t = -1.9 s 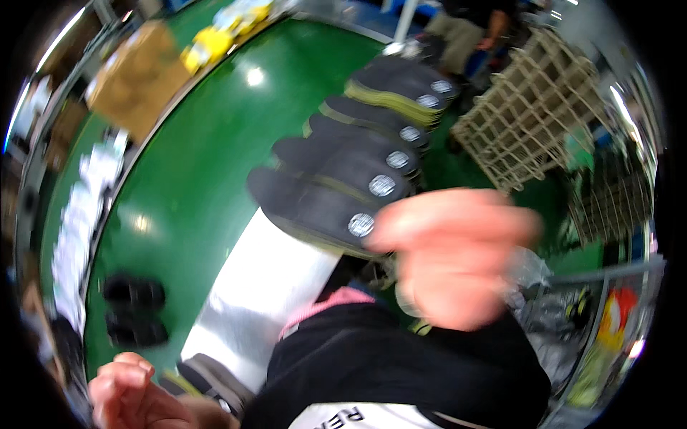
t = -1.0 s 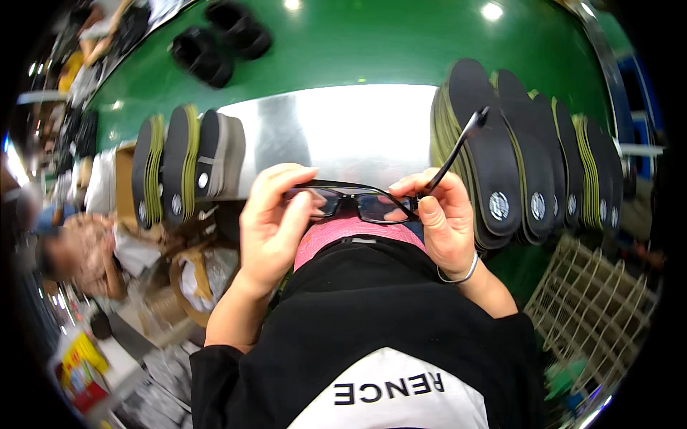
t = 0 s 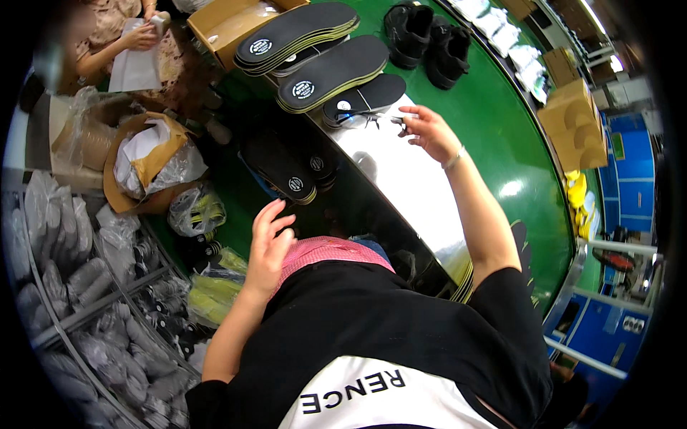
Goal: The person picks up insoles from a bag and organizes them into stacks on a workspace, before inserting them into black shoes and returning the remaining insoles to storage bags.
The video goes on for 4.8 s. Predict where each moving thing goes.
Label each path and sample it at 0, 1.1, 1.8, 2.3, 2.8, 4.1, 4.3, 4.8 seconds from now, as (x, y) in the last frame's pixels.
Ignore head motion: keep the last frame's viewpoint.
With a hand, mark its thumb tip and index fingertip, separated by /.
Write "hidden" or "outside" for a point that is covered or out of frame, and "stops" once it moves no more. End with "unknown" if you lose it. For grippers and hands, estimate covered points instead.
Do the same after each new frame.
black-framed glasses: (365, 114) (370, 94) (370, 94) (368, 96) (362, 43) hidden hidden hidden
left hand: (286, 234)/(280, 204) (292, 281)/(287, 278) (257, 343)/(259, 342) (233, 314)/(235, 313) (243, 286)/(243, 285) (268, 311)/(269, 311) (269, 304)/(270, 305) (281, 310)/(277, 313)
right hand: (405, 119)/(399, 112) (416, 106)/(412, 100) (319, 272)/(318, 263) (386, 105)/(383, 91) (375, 41)/(367, 38) (248, 46)/(250, 42) (265, 39)/(268, 34) (256, 5)/(246, 2)

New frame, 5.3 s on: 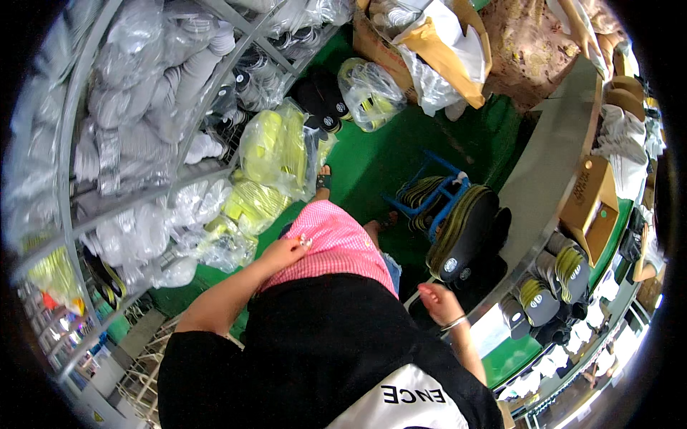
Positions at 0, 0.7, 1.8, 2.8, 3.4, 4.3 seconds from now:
clear plastic bag of yellow insoles: (278, 150) (278, 150) (272, 154) (276, 154) (278, 155) (262, 159)
left hand: (307, 249)/(297, 252) (314, 142)/(308, 136) (311, 135)/(300, 121) (251, 153)/(238, 153) (318, 161)/(290, 152) (239, 164)/(242, 168)
right hand: (423, 295)/(422, 286) (342, 240)/(350, 227) (355, 246)/(357, 233) (355, 246)/(357, 234) (345, 245)/(352, 233) (338, 250)/(345, 238)

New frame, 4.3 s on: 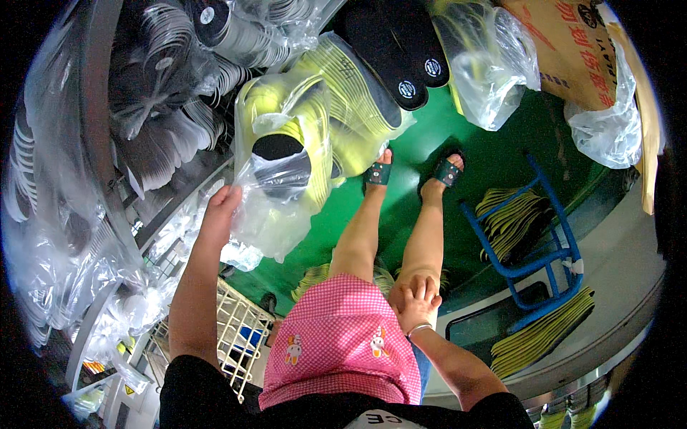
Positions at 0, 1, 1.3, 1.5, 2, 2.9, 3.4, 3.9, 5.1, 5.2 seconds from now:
clear plastic bag of yellow insoles: (281, 159) (326, 140) (378, 173) stops
thick stack of black and yellow insoles: (513, 223) (513, 223) (513, 223) (513, 223) (513, 223) (513, 223) (513, 223) (522, 173) (506, 251) (500, 264)
left hand: (237, 188)/(245, 189) (281, 143)/(253, 120) (350, 257)/(343, 229) (364, 288)/(365, 266) (322, 254)/(322, 236) (384, 264)/(397, 253) (493, 238)/(511, 235) (530, 190)/(540, 167) (503, 253)/(507, 244) (496, 265)/(501, 252)
right hand: (394, 309)/(405, 287) (392, 312)/(404, 292) (384, 312)/(395, 294) (372, 304)/(383, 289) (355, 293)/(362, 281) (389, 303)/(396, 304) (405, 277)/(410, 277) (403, 274)/(407, 275) stops

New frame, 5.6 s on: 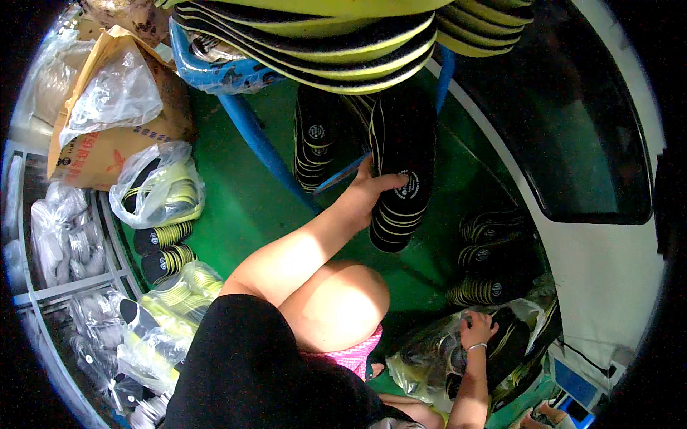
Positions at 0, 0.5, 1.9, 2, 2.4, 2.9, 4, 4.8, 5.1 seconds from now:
thick stack of black and yellow insoles: (403, 166) (484, 226) (458, 216) (462, 211) (454, 206) (325, 119) (341, 132) stops
small stack of black and yellow insoles: hidden hidden (476, 236) (482, 248) (500, 268) (455, 273) (439, 198) (373, 90) (393, 104)
left hand: (404, 180)/(395, 154) (466, 262)/(459, 208) (450, 219)/(435, 202) (447, 217)/(433, 196) (425, 192)/(421, 185) (313, 100)/(296, 108) (439, 204)/(432, 183) (371, 74)/(376, 83) (394, 75)/(399, 88)
right hand: (464, 322)/(470, 316) (488, 260)/(488, 244) (461, 278)/(457, 254) (473, 279)/(465, 254) (495, 291)/(492, 261) (457, 304)/(449, 297) (451, 243)/(459, 226) (415, 346)/(419, 334) (406, 346)/(410, 334)

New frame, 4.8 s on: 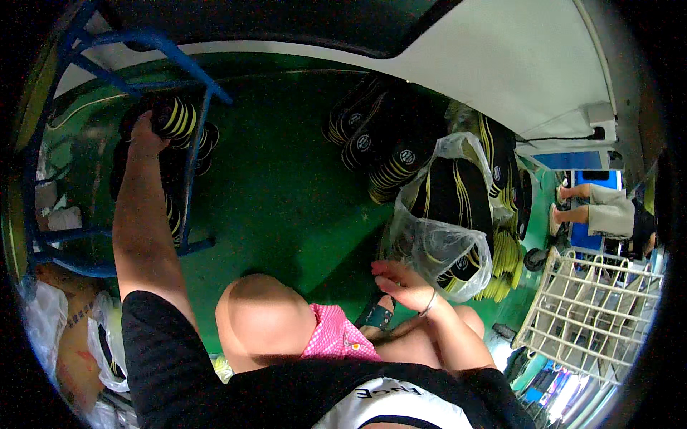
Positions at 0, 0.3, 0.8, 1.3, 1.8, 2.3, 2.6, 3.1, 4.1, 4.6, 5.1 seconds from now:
thin bunch of black and yellow insoles: (416, 137) (416, 137) (416, 137) (416, 137) (446, 123) (524, 226) (521, 222) (524, 223) (480, 242) (476, 239) (477, 198)
left hand: (146, 111)/(158, 112) (152, 97)/(167, 100) (243, 95)/(224, 69) (395, 155)/(376, 131) (423, 148)/(418, 113) (422, 264)/(454, 230) (416, 260)/(447, 228) (422, 259)/(447, 231) (493, 210)/(497, 188) (482, 201)/(490, 184) (437, 217)/(434, 191)
right hand: (378, 282)/(374, 266) (368, 290)/(366, 273) (421, 295)/(411, 272) (449, 244)/(459, 223) (461, 249)/(481, 220) (520, 250)/(521, 223) (516, 247)/(517, 226) (511, 246)/(514, 228) (455, 272)/(447, 244) (453, 269)/(439, 249) (480, 248)/(462, 219)

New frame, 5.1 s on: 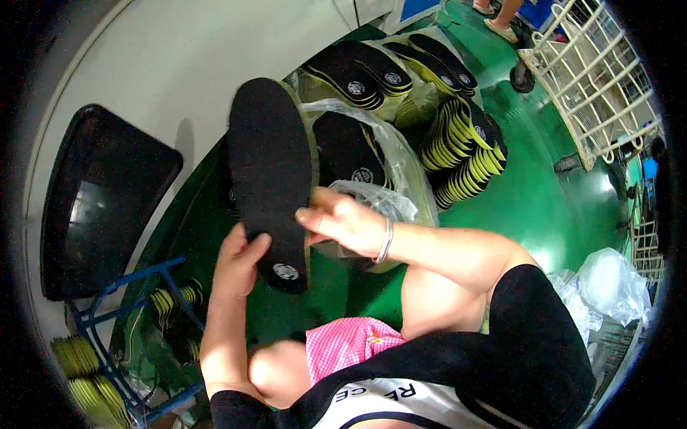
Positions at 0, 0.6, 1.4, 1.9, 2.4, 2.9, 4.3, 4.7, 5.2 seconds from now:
thin bunch of black and yellow insoles: (273, 180) (241, 170) (254, 166) (252, 171) (252, 171) (252, 171) (252, 171) hidden hidden
small stack of black and yellow insoles: (376, 66) (376, 66) (376, 66) (376, 66) (383, 75) (422, 61) (338, 66) (414, 42) (568, 90)
left hand: (258, 231)/(256, 209) (236, 162)/(228, 158) (273, 147)/(258, 133) (361, 211)/(353, 181) (360, 206)/(353, 179) (349, 190)/(337, 168) (299, 63)/(310, 54) (381, 5)/(379, 13) (556, 51)/(545, 53)
right hand: (296, 219)/(287, 203) (344, 348)/(316, 322) (361, 353)/(340, 330) (400, 74)/(420, 76) (403, 98)/(398, 101) (414, 125)/(402, 110) (395, 145)/(376, 116) (442, 151)/(420, 121) (508, 175)/(509, 146)

